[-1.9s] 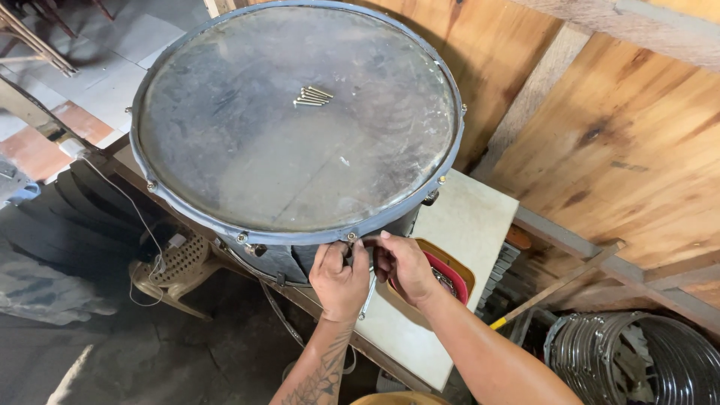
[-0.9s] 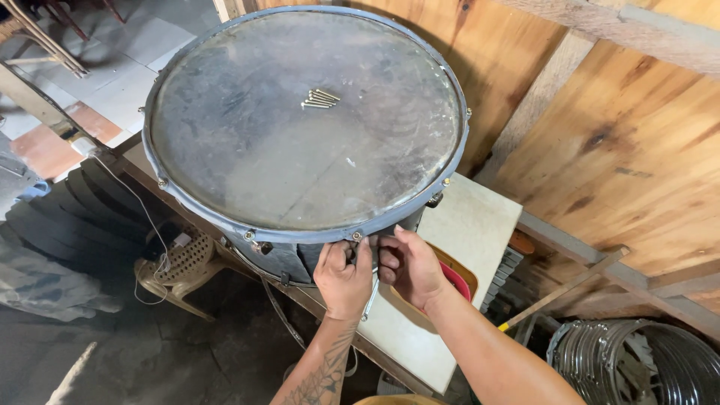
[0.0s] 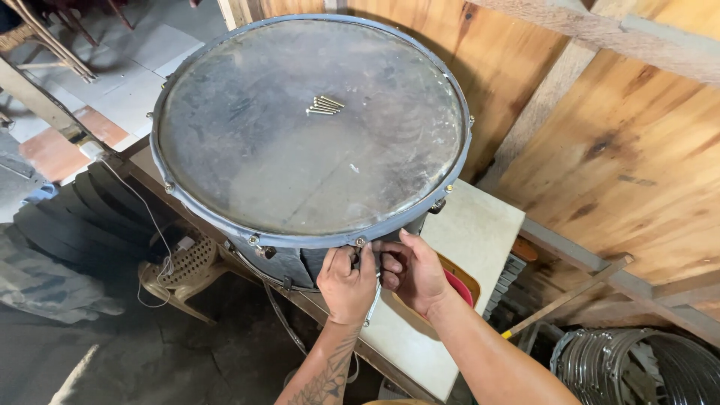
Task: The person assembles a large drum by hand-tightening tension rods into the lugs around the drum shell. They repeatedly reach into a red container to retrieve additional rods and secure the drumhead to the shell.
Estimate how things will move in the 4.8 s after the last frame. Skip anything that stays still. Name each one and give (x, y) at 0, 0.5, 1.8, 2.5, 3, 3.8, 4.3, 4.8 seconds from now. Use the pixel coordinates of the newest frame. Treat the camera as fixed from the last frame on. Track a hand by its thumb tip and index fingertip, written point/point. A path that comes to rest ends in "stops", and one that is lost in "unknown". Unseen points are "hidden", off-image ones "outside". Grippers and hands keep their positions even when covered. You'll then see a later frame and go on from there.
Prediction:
large grey drum: (311, 144) (311, 144) (303, 145) (295, 146) (292, 146) (289, 149) (299, 151) (290, 152)
small silver wrench: (375, 300) (375, 300) (375, 300) (375, 300) (375, 300) (375, 307) (370, 323) (446, 323)
left hand: (366, 243)/(357, 257) (365, 245)/(357, 258) (221, 193)/(217, 218) (139, 178)/(165, 199) (164, 161)/(174, 168) (168, 159)/(169, 181) (163, 158)/(171, 166) (160, 158)/(173, 173)
right hand: (402, 231)/(373, 246) (402, 233)/(372, 247) (390, 201)/(395, 231) (410, 240)/(385, 258) (318, 242)/(335, 251) (345, 344)/(359, 330) (371, 339)/(371, 343) (454, 336)/(454, 328)

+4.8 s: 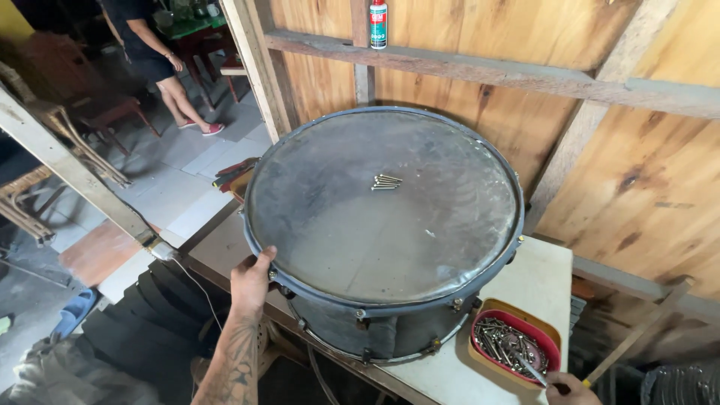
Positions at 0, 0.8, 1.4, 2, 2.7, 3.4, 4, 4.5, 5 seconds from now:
large grey drum: (384, 225) (366, 224) (358, 227) (368, 212) stops
small silver wrench: (536, 375) (527, 350) (526, 359) stops
left hand: (272, 248)/(277, 259) (271, 241)/(266, 249) (249, 233)/(248, 242) (268, 278)/(276, 263) (275, 264)/(275, 267) (273, 265)/(273, 267) (274, 266)/(276, 268) (275, 264)/(270, 271) (262, 215)/(255, 223)
right hand: (551, 386)/(547, 379) (522, 359)/(538, 348) (434, 293)/(471, 298) (502, 281)/(518, 273) (287, 291)/(286, 304) (289, 282)/(285, 292) (291, 281)/(290, 288) (288, 282)/(289, 291) (391, 333)/(425, 308)

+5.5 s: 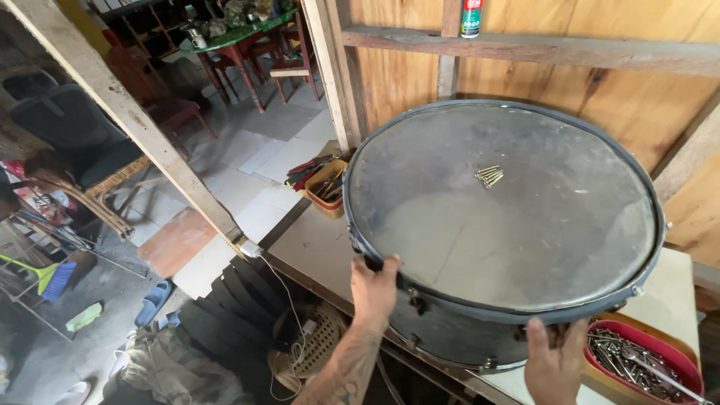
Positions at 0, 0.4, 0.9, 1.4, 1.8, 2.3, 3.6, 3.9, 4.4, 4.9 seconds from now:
large grey drum: (502, 225) (495, 217) (493, 217) (504, 216) (503, 216) (498, 215) (482, 215) (473, 215) (460, 222) (473, 216)
left hand: (394, 258)/(380, 261) (473, 306)/(452, 327) (454, 260)/(453, 295) (463, 273)/(461, 293) (469, 276)/(453, 294) (457, 280)/(442, 303) (387, 283)/(388, 295) (368, 219)/(362, 245) (387, 249)/(373, 276) (410, 248)/(406, 283)
right hand: (536, 323)/(577, 303) (612, 264)/(623, 262) (586, 270)/(550, 320) (544, 280)/(514, 311) (543, 283)/(520, 309) (541, 278)/(514, 310) (669, 313)/(646, 316) (464, 298)/(436, 320) (464, 281)/(441, 325) (496, 279)/(474, 318)

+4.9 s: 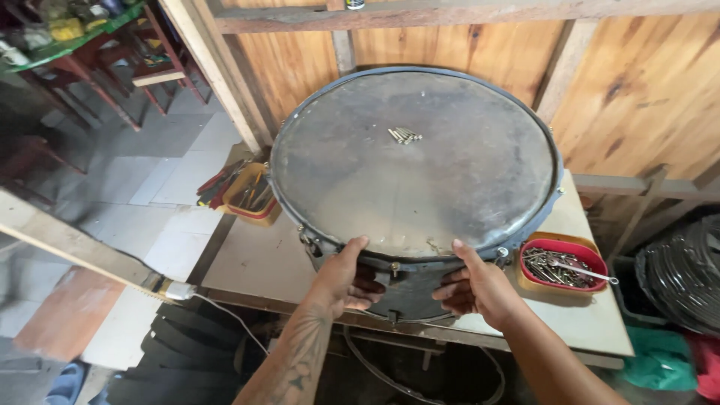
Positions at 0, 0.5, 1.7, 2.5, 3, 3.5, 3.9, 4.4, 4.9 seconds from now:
large grey drum: (415, 186) (416, 190) (409, 189) (404, 187) (425, 183) (445, 181) stops
left hand: (368, 236)/(371, 272) (378, 243)/(370, 266) (281, 213)/(292, 236) (303, 234)/(298, 234) (425, 291)/(401, 303) (416, 295)/(398, 301) (423, 276)/(410, 280) (419, 276)/(416, 279) (418, 278)/(415, 288)
right hand: (454, 240)/(441, 282) (423, 246)/(406, 284) (420, 250)/(410, 278) (445, 243)/(428, 281) (442, 244)/(428, 296) (440, 247)/(426, 285) (442, 243)/(436, 277) (447, 235)/(450, 269) (442, 243)/(443, 269)

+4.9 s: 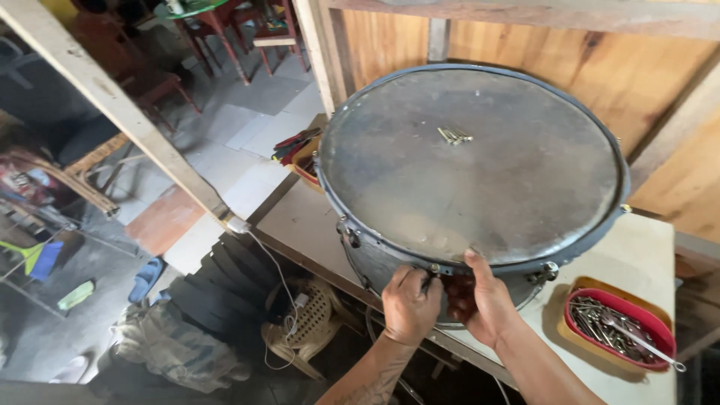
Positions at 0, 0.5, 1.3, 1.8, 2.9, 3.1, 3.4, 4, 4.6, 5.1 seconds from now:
left hand: (432, 277)/(425, 285) (436, 278)/(425, 275) (383, 264)/(384, 257) (346, 201)/(337, 203) (416, 230)/(395, 244) (410, 232)/(396, 247) (408, 235)/(397, 252) (412, 227)/(401, 253) (454, 268)/(445, 272) (451, 270)/(444, 274)
right hand: (467, 251)/(460, 277) (464, 250)/(458, 274) (477, 250)/(450, 282) (497, 277)/(510, 283) (478, 239)/(458, 276) (469, 244)/(460, 268) (469, 249)/(461, 274) (476, 242)/(463, 274) (479, 239)/(483, 270) (477, 238)/(484, 269)

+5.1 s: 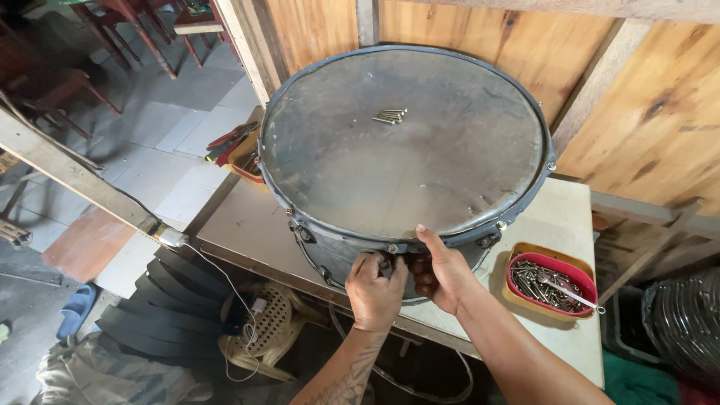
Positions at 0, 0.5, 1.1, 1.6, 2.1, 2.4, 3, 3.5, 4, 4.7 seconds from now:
large grey drum: (404, 164) (404, 164) (404, 164) (404, 164) (404, 164) (404, 164) (404, 164) (404, 164) (404, 164) (406, 181)
left hand: (394, 259)/(387, 264) (396, 257)/(390, 262) (393, 261)/(387, 261) (392, 259)/(387, 262) (393, 260)/(387, 260) (392, 259)/(387, 260) (390, 264)/(388, 260) (398, 260)/(385, 258) (383, 262)/(383, 261) (284, 210)/(281, 231)
right hand: (414, 225)/(424, 255) (414, 225)/(425, 255) (416, 228)/(419, 258) (415, 227)/(420, 256) (415, 228)/(422, 258) (416, 227)/(423, 258) (416, 227)/(418, 256) (416, 227)/(418, 256) (416, 225)/(426, 257) (461, 249)/(465, 252)

